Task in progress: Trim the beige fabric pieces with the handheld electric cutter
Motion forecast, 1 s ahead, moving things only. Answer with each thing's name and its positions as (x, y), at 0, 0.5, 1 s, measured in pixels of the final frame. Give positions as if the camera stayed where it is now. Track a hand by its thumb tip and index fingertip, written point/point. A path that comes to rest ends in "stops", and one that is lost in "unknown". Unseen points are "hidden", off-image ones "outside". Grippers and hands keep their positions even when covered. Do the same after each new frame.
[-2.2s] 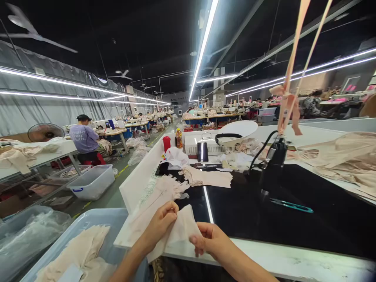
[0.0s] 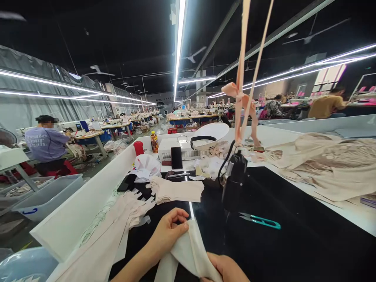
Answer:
beige fabric piece: (189, 252) (206, 261) (210, 263)
left hand: (191, 225)/(188, 219) (196, 248)/(204, 253) (197, 258)/(204, 258)

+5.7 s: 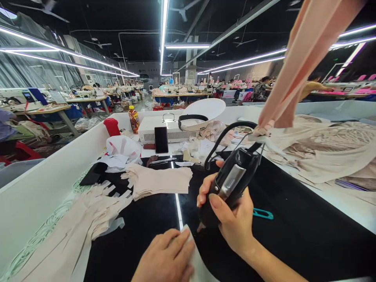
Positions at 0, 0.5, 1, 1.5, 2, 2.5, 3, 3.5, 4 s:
beige fabric piece: (199, 266) (152, 244) (152, 242) (151, 241) (152, 241) (151, 241) (150, 239) (153, 234) (152, 237)
black handheld electric cutter: (230, 186) (246, 198) (244, 203) (242, 201) (244, 203) (251, 210) stops
left hand: (193, 261)/(192, 241) (193, 271)/(193, 255) outside/(202, 254) outside/(199, 254) outside/(200, 253) outside/(199, 254) (196, 268)/(197, 256) (183, 258)/(189, 254) (187, 256)/(189, 258)
right hand: (209, 192)/(218, 168) (223, 211)/(230, 181) (221, 210)/(226, 187) (220, 208)/(226, 187) (222, 211)/(226, 189) (227, 219)/(232, 185) (225, 218)/(229, 202) (225, 220)/(231, 187) (224, 220)/(230, 188)

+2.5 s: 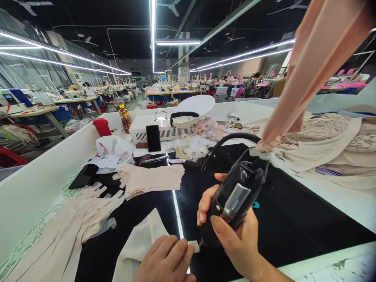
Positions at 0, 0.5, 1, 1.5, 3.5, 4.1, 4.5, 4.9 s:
beige fabric piece: (145, 239) (143, 237) (146, 231) (146, 234) (157, 248) (149, 238) stops
black handheld electric cutter: (234, 201) (232, 201) (233, 202) (233, 202) (228, 184) (226, 184) (227, 185) (231, 183)
left hand: (197, 278)/(192, 247) (188, 260)/(189, 249) (175, 251)/(182, 248) (179, 249)/(182, 252) (191, 272)/(193, 274) (177, 262)/(185, 247) (183, 259)/(188, 249) (187, 256)/(190, 246)
right hand: (212, 211)/(217, 178) (209, 210)/(214, 195) (211, 212)/(217, 181) (210, 212)/(216, 181) (205, 196)/(213, 188) (205, 196)/(213, 186) (203, 197)/(212, 190) (210, 196)/(215, 188)

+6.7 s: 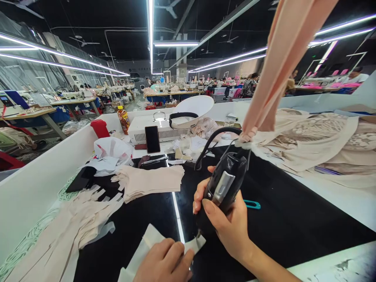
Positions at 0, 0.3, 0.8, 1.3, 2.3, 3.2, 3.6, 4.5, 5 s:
beige fabric piece: (149, 244) (148, 244) (149, 243) (149, 242) hidden (175, 245) (175, 244) (173, 245) (173, 248)
black handheld electric cutter: (224, 186) (230, 202) (239, 196) (233, 198) (224, 177) (205, 182) (204, 184) (200, 185) (203, 191)
right hand: (201, 196)/(208, 184) (208, 212)/(213, 187) (214, 207)/(219, 177) (214, 205)/(218, 182) (201, 186)/(212, 181) (185, 190)/(194, 183) (183, 192)/(194, 185) (181, 191)/(190, 184) (181, 199)/(190, 191)

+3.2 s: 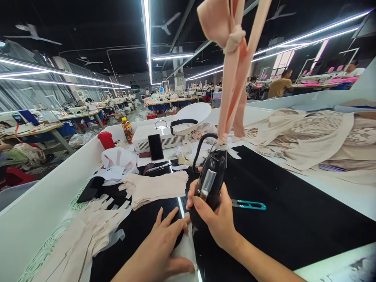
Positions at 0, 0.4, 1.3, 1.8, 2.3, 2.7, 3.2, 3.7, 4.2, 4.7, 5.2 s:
beige fabric piece: (184, 252) (184, 252) (182, 253) (182, 256) (181, 258) (180, 276) (186, 262) (185, 258) (185, 254) (185, 254) (188, 250)
black handheld electric cutter: (209, 185) (207, 187) (204, 188) (207, 194) (210, 202) (214, 206) (219, 202) (221, 195) (218, 192) (232, 200) (195, 179)
left hand: (198, 279)/(193, 231) (195, 278)/(192, 232) (187, 279)/(192, 238) (189, 278)/(193, 236) (190, 278)/(195, 223) (185, 276)/(195, 225) (184, 272)/(184, 255) unknown
right hand: (190, 194)/(198, 186) (188, 195)/(198, 189) (186, 194)/(194, 188) (187, 202)/(195, 194) (190, 214)/(198, 204) (192, 217)/(200, 207) (198, 214)/(204, 206) (203, 202)/(208, 192) (200, 199)/(205, 179) (214, 207)/(215, 185) (180, 184)/(187, 170)

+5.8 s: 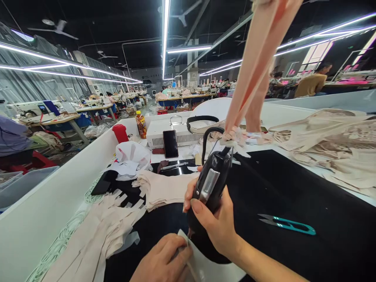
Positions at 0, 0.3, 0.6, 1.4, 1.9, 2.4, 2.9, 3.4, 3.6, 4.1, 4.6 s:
beige fabric piece: (208, 267) (207, 269) (206, 270) (204, 271) (204, 273) (203, 273) (202, 272) (203, 269) (206, 271) (175, 253) (175, 254)
black handheld electric cutter: (210, 190) (207, 192) (218, 196) (224, 195) (225, 201) (222, 204) (222, 204) (230, 201) (247, 204) (281, 218) (276, 212)
left hand: (186, 256)/(192, 250) (184, 255)/(192, 249) (185, 259)/(192, 249) (183, 259)/(190, 253) (193, 267)/(196, 261) (186, 264)/(197, 261) (184, 265)/(195, 256) (184, 264)/(196, 255) (191, 267)/(198, 260) (211, 278)/(212, 263) (205, 277)/(212, 266)
right hand: (187, 196)/(198, 189) (187, 196)/(196, 189) (194, 199)/(205, 193) (198, 200)/(209, 195) (198, 207)/(213, 194) (197, 211)/(209, 200) (199, 211)/(213, 201) (203, 207)/(216, 199) (217, 210)/(231, 204) (240, 223)/(258, 215) (242, 221)/(252, 212)

